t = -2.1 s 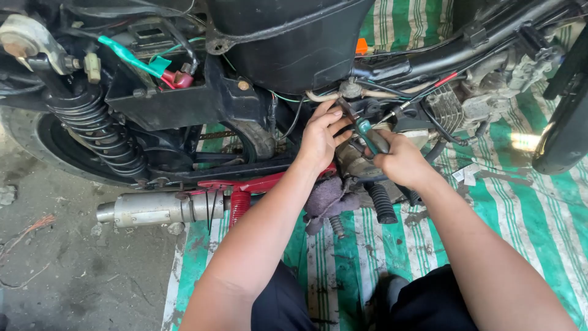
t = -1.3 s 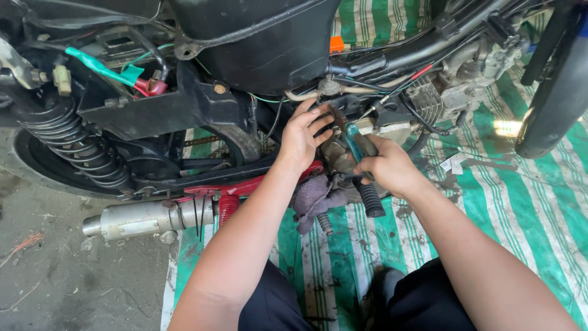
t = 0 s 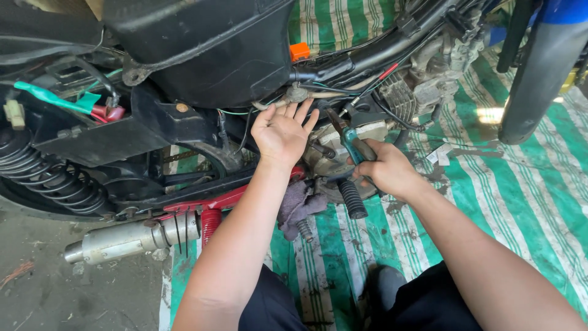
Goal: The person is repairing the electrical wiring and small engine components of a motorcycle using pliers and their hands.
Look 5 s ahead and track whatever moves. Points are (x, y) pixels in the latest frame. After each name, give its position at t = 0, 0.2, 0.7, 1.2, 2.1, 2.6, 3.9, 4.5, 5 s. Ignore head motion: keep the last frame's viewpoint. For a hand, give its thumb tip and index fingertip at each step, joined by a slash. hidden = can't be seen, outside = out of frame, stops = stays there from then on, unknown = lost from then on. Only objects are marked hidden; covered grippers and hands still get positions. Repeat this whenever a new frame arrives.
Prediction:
green-handled pliers: (350, 139) (348, 140) (349, 144) (352, 144) (354, 144) (363, 134) stops
left hand: (272, 101)/(285, 90) (275, 101)/(285, 90) (274, 101)/(286, 97) (279, 95)/(300, 85) (298, 117)/(296, 93) (285, 116)/(281, 99) (285, 111)/(274, 80) (289, 111)/(269, 77) (288, 118)/(266, 78)
right hand: (358, 166)/(357, 145) (355, 169)/(351, 151) (357, 172)/(354, 151) (357, 177)/(351, 164) (363, 176)/(359, 161) (369, 167)/(368, 142) (376, 163)/(367, 149) (378, 162)/(368, 151) (379, 164)/(370, 153)

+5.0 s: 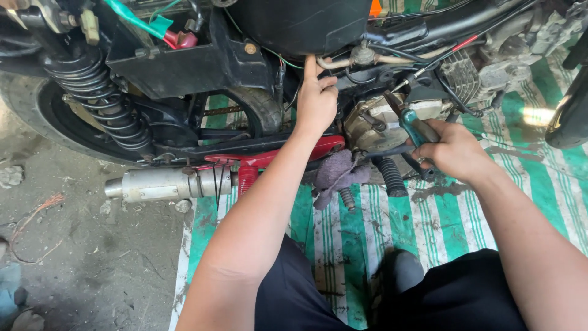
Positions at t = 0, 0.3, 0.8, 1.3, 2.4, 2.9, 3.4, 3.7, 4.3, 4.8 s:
green-handled pliers: (410, 120) (409, 119) (411, 113) (403, 100) (368, 82) (366, 81) (368, 80) (370, 80) (367, 82) (362, 77)
left hand: (330, 94)/(315, 48) (336, 101)/(317, 50) (333, 89)/(321, 46) (338, 93)/(325, 48) (344, 97)/(337, 50) (344, 96)/(336, 51) stops
right hand: (421, 155)/(412, 143) (423, 156)/(412, 142) (425, 150)/(413, 128) (413, 137)/(403, 116) (375, 117)/(387, 69) (374, 114)/(393, 70) (378, 112)/(392, 70) (388, 108)/(393, 70) (390, 111)/(394, 73) (387, 96)/(389, 60)

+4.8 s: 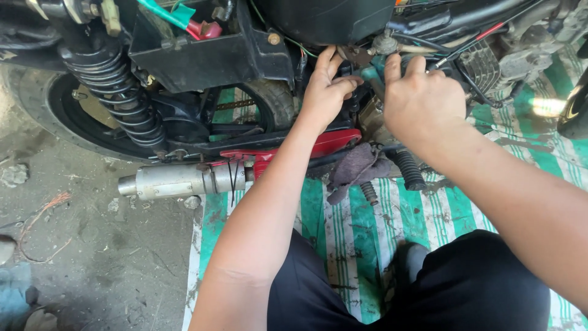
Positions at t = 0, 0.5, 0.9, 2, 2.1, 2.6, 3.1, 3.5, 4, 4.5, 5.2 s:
green-handled pliers: (373, 69) (377, 62) (369, 70) (373, 66) (373, 66) (361, 89) (365, 86) (362, 85) (365, 84) (366, 81) (361, 83)
left hand: (351, 86)/(340, 44) (351, 86)/(345, 44) (348, 80)/(342, 45) (347, 83)/(337, 41) (347, 82)/(335, 40) (338, 87)/(337, 45) (346, 87)/(336, 48) (344, 85)/(334, 49) (344, 87)/(333, 51) (347, 90)/(333, 51) (341, 81)/(330, 50)
right hand: (399, 89)/(401, 52) (404, 78)/(406, 39) (397, 89)/(399, 50) (394, 100)/(401, 50) (400, 94)/(404, 53) (397, 113)/(363, 102) (401, 112)/(365, 96) (397, 111)/(362, 95) (392, 106)/(362, 94) (394, 96)/(358, 92) (383, 100)/(364, 99)

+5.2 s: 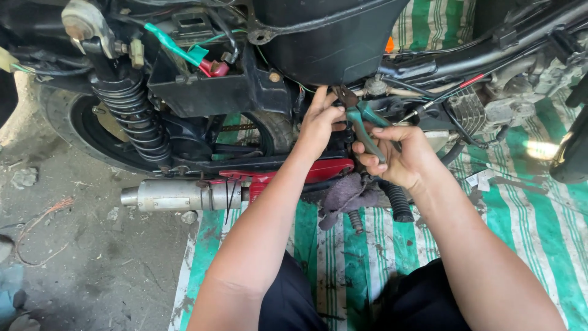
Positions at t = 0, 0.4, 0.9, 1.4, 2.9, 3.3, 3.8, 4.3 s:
green-handled pliers: (358, 112) (361, 112) (363, 112) (359, 109) (368, 107) (370, 108) (363, 116) (367, 124)
left hand: (341, 108)/(332, 78) (345, 109)/(334, 77) (345, 108)/(332, 76) (342, 107)/(331, 76) (349, 103)/(336, 72) (348, 108)/(336, 72) (356, 96)/(344, 97) (363, 103)/(364, 97)
right hand: (379, 130)/(361, 127) (382, 125)/(366, 126) (385, 118)/(368, 126) (380, 108)/(356, 122) (396, 104)/(371, 120) (401, 103)/(375, 121) (386, 133)/(369, 132) (367, 158)/(380, 144)

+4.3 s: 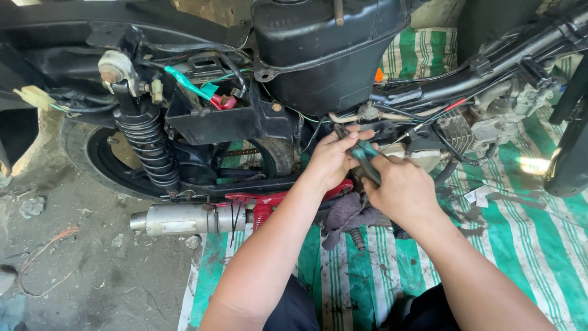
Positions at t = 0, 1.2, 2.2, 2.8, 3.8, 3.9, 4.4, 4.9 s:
green-handled pliers: (362, 150) (360, 143) (360, 142) (362, 141) (364, 135) (363, 129) (363, 130) (361, 135)
left hand: (357, 131)/(358, 126) (332, 143)/(328, 109) (324, 145)/(305, 107) (326, 143)/(306, 105) (338, 140)/(318, 105) (341, 142)/(320, 107) (344, 142)/(323, 107) (341, 140)/(325, 109)
right hand: (365, 181)/(376, 168) (357, 164)/(372, 163) (363, 171)/(386, 138) (363, 169)/(388, 144) (371, 163)/(389, 135) (370, 153)/(390, 126) (378, 142)/(392, 124) (374, 151)/(388, 127)

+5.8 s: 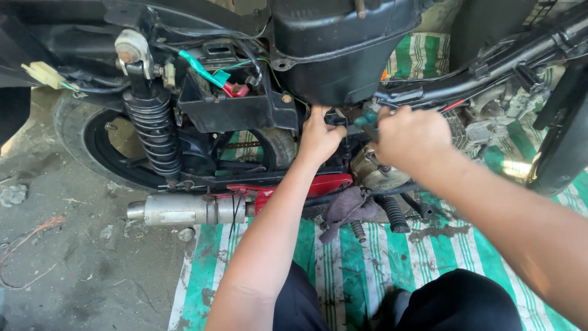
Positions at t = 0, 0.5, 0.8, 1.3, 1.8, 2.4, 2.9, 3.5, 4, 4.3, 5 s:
left hand: (342, 131)/(332, 103) (344, 131)/(335, 106) (343, 130)/(335, 103) (349, 128)/(340, 103) (340, 127)/(338, 103) (343, 131)/(344, 120) (343, 129)/(344, 121) (344, 128)/(342, 116) (342, 133)/(341, 115) (343, 137)/(340, 118) (331, 111)/(329, 107)
right hand: (383, 136)/(392, 112) (385, 135)/(401, 121) (384, 137)/(404, 122) (390, 126)/(395, 116) (394, 118)/(402, 119) (391, 145)/(392, 118) (386, 140)/(402, 126) (391, 135)/(391, 118) (389, 138)/(392, 121) (386, 134)/(390, 126) (386, 133)/(384, 116)

